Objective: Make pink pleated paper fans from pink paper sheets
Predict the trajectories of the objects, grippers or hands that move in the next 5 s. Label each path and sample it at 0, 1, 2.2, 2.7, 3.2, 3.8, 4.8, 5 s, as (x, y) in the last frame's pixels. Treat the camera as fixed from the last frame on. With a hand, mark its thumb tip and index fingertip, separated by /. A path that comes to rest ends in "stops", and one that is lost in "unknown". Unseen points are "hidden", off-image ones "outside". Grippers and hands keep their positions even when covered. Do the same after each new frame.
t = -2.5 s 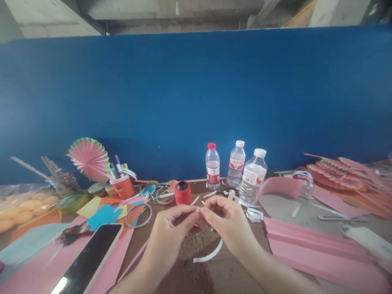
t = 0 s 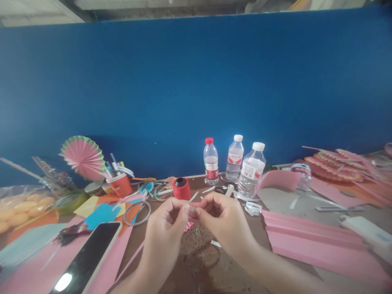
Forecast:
long white tape strip: (216, 243) (216, 245) (192, 208) (193, 208) (192, 207) (190, 206) (189, 212) (187, 213)
left hand: (190, 205)/(194, 212) (182, 200)/(186, 209) (179, 197)/(183, 207) (175, 195)/(177, 202) (172, 193)/(174, 200) (172, 192)/(173, 196) (182, 197)/(189, 197) (182, 199)/(189, 198)
right hand: (198, 211)/(199, 213) (191, 210)/(202, 217) (194, 210)/(200, 216) (199, 210)/(204, 220) (199, 210)/(206, 219) (198, 210)/(208, 221) (199, 215)/(202, 221) (199, 214)/(204, 220)

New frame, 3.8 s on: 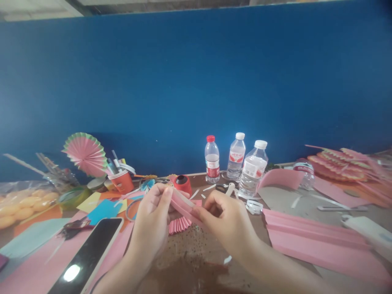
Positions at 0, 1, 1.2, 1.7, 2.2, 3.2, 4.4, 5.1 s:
folded pink paper strip: (194, 213) (191, 213) (190, 214) (187, 211) (185, 213) (178, 200) (168, 196) (168, 198)
long white tape strip: (190, 203) (190, 209) (188, 210) (187, 208) (186, 207) (178, 196) (169, 192) (169, 194)
left hand: (172, 188)/(174, 193) (183, 194)/(190, 195) (182, 196)/(190, 195) (167, 187)/(172, 184) (168, 186)/(174, 185) (189, 199)/(194, 203) (178, 191)/(182, 192) (170, 189)/(175, 189)
right hand: (198, 207)/(208, 219) (200, 212)/(203, 218) (200, 211)/(205, 217) (197, 211)/(201, 216) (198, 213)/(198, 213) (197, 212)/(201, 214) (198, 211)/(206, 218) (198, 212)/(204, 216)

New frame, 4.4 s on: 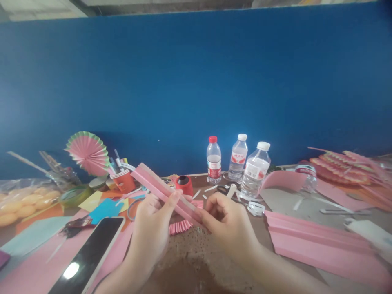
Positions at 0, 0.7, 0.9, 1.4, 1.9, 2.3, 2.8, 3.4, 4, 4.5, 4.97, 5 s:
folded pink paper strip: (171, 196) (171, 198) (162, 195) (161, 190) (162, 184) (161, 183) (160, 183) (150, 180) (113, 179) (182, 252) (157, 248) (157, 248)
long white tape strip: (173, 192) (172, 194) (164, 189) (162, 185) (163, 179) (162, 179) (162, 178) (152, 175) hidden hidden hidden hidden
left hand: (181, 191)/(185, 192) (174, 188)/(178, 189) (163, 184)/(170, 185) (169, 186)/(170, 181) (191, 198)/(200, 200) (191, 198)/(199, 199) (192, 198)/(199, 201) (170, 184)/(174, 189) (173, 194)/(178, 197) (191, 218)/(203, 214) (191, 201)/(189, 210) (191, 201)/(190, 209)
right hand: (201, 212)/(209, 219) (201, 212)/(207, 217) (201, 214)/(207, 221) (200, 214)/(207, 224) (201, 208)/(210, 221) (201, 210)/(209, 222) (202, 211)/(208, 221) (199, 211)/(207, 218) (205, 200)/(202, 197) (211, 217)/(203, 225) (230, 180)/(224, 176) (228, 181)/(223, 176)

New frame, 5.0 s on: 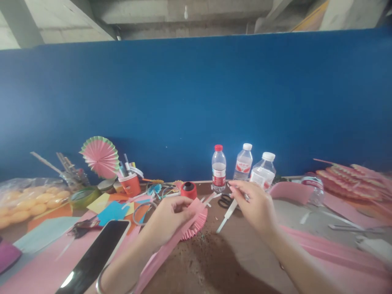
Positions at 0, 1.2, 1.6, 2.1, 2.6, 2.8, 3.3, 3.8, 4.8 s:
folded pink paper strip: (167, 251) (168, 254) (198, 223) (199, 225) (198, 231) (199, 233) (200, 234) (199, 233) (170, 243)
left hand: (199, 207)/(197, 215) (196, 218)/(195, 227) (202, 228)/(203, 237) (206, 230)/(202, 239) (210, 233)/(202, 246) (210, 236)/(204, 247) (209, 236)/(204, 250) (210, 236)/(204, 249) (193, 208)/(197, 214)
right hand: (235, 189)/(230, 184) (234, 193)/(231, 194) (214, 222)/(208, 223) (213, 227)/(210, 231) (211, 231)/(213, 238) (214, 235)/(215, 241) (215, 236)/(216, 241) (217, 238)/(217, 243) (211, 239)/(211, 243)

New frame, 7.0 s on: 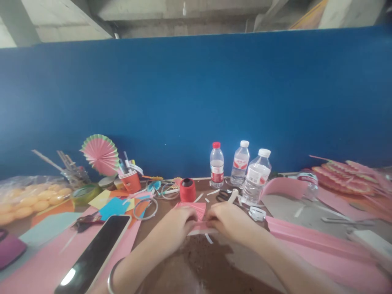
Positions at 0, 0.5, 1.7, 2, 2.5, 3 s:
folded pink paper strip: (201, 228) (206, 266) (210, 254) stops
long white tape strip: (210, 240) (206, 271) (214, 260) stops
left hand: (192, 223)/(192, 231) (193, 260)/(199, 263) (168, 274)/(170, 286) (163, 274)/(170, 282) stops
right hand: (211, 223)/(209, 228) (220, 254)/(211, 259) (183, 282)/(181, 291) (177, 281)/(174, 292) (180, 285)/outside (179, 284)/(174, 293)

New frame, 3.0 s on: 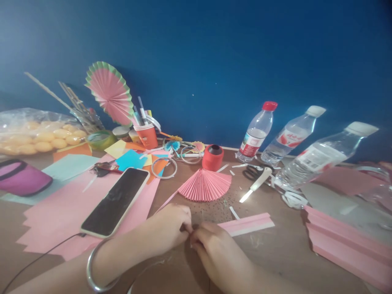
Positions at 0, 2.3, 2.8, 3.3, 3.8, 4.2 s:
folded pink paper strip: (233, 228) (235, 237) (229, 236) (232, 234) stops
long white tape strip: (234, 233) hidden outside stops
left hand: (185, 234)/(191, 242) (181, 236)/(187, 247) (212, 225)/(215, 234) (208, 227)/(215, 237) (200, 232)/(208, 239) (186, 233)/(197, 240)

